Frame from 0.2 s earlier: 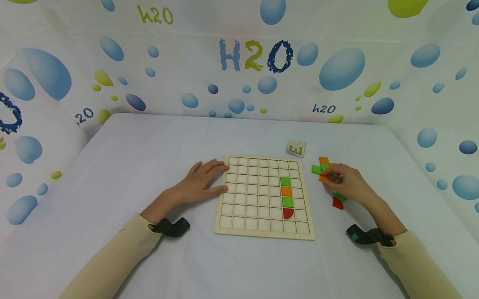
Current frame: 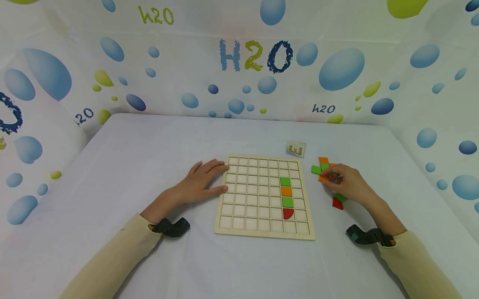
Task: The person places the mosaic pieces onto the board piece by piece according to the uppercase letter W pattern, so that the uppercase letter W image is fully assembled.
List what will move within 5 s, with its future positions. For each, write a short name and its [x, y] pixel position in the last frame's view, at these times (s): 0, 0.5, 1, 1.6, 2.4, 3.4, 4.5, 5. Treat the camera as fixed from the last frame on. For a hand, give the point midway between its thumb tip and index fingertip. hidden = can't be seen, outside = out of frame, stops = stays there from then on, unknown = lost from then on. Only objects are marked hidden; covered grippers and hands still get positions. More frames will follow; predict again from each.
orange square tile: [323, 179] [320, 182] [318, 184] [310, 187] [300, 189] [287, 195] [276, 194] [274, 194]
right hand: [317, 181] [313, 184] [310, 186] [303, 188] [293, 190] [280, 195] [269, 195] [266, 196]

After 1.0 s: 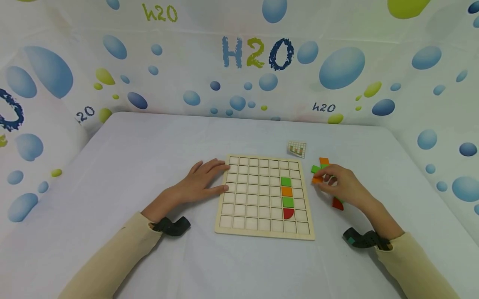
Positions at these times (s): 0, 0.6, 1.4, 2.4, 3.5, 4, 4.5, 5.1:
orange square tile: [317, 180] [310, 182] [300, 184] [287, 190] [277, 189] [274, 190] [272, 187] [270, 185]
right hand: [310, 182] [303, 184] [293, 185] [280, 190] [269, 190] [266, 191] stops

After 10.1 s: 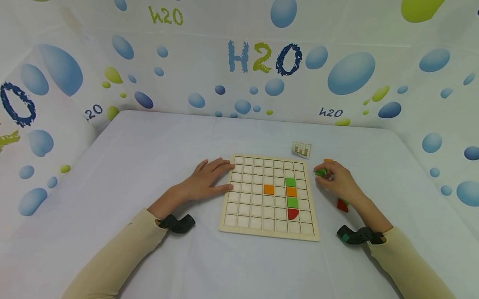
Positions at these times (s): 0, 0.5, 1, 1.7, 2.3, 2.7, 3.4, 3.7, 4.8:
green square tile: [320, 173] [320, 174] [319, 175] [316, 176] [311, 178] [307, 180] [300, 185] [297, 188] [286, 199]
right hand: [310, 175] [311, 175] [310, 176] [308, 176] [302, 179] [298, 182] [291, 188] [288, 190] [278, 201]

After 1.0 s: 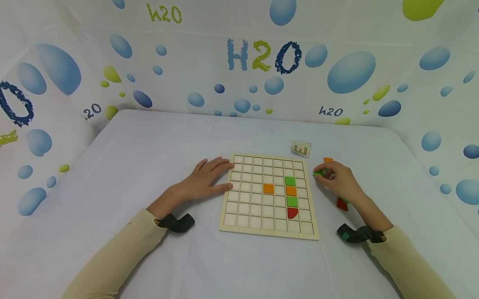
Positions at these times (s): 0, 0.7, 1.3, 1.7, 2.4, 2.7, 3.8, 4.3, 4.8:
green square tile: [319, 174] [315, 175] [311, 177] [306, 179] [300, 184] [296, 187] [286, 198] [279, 200] [274, 203]
right hand: [310, 175] [307, 175] [302, 178] [298, 181] [291, 187] [288, 190] [277, 200] [271, 204] [265, 206]

